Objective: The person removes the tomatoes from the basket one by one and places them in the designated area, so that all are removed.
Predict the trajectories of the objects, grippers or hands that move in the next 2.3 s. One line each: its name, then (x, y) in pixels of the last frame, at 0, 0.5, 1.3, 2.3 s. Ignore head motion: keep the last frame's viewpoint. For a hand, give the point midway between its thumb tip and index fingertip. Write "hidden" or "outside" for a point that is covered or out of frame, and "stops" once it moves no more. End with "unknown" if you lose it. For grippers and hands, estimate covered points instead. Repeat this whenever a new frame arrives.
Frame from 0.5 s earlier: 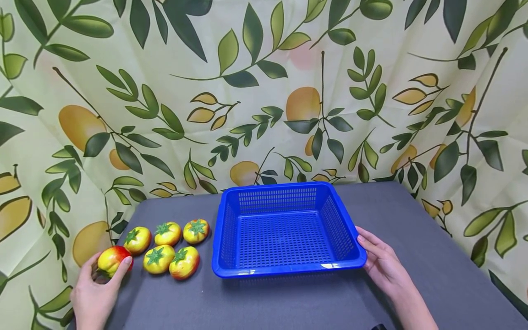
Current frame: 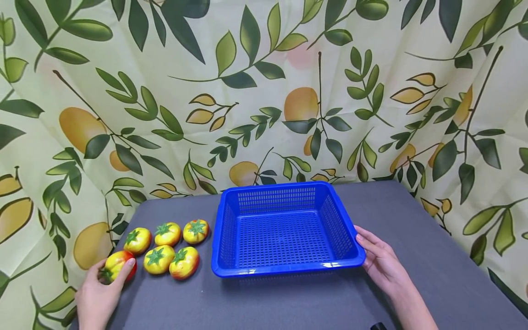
yellow-red tomato: (120, 267) (123, 271) (130, 265) (130, 265)

